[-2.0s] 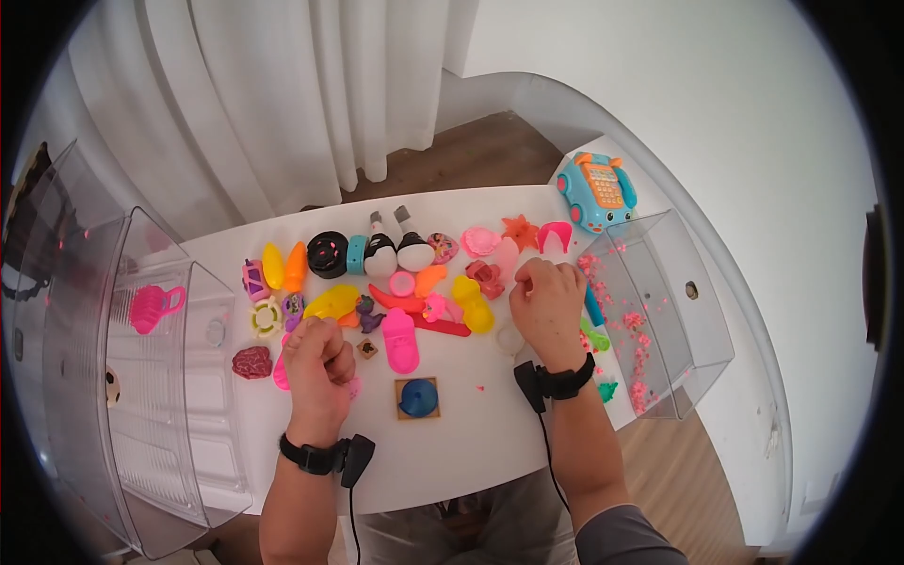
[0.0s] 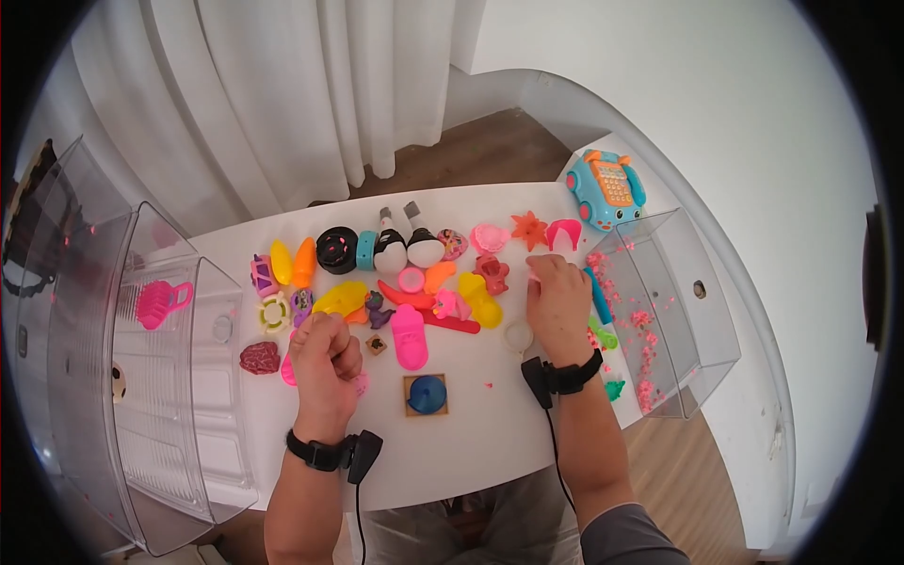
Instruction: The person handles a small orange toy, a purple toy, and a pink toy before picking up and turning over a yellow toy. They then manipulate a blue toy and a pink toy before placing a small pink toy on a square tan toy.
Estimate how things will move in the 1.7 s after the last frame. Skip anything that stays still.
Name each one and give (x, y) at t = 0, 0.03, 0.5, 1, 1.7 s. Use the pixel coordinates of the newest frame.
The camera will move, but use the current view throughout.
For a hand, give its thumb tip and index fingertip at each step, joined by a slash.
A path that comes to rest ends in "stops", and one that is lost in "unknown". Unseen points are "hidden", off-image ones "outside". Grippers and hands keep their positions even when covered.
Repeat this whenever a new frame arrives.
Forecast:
pale pink fish-shaped toy: hidden hidden (534, 261) (532, 260) (515, 291)
right hand: (537, 284)/(534, 260) (537, 279)/(536, 256) (532, 254)/(536, 254) (517, 267)/(532, 248) (512, 287)/(509, 266)

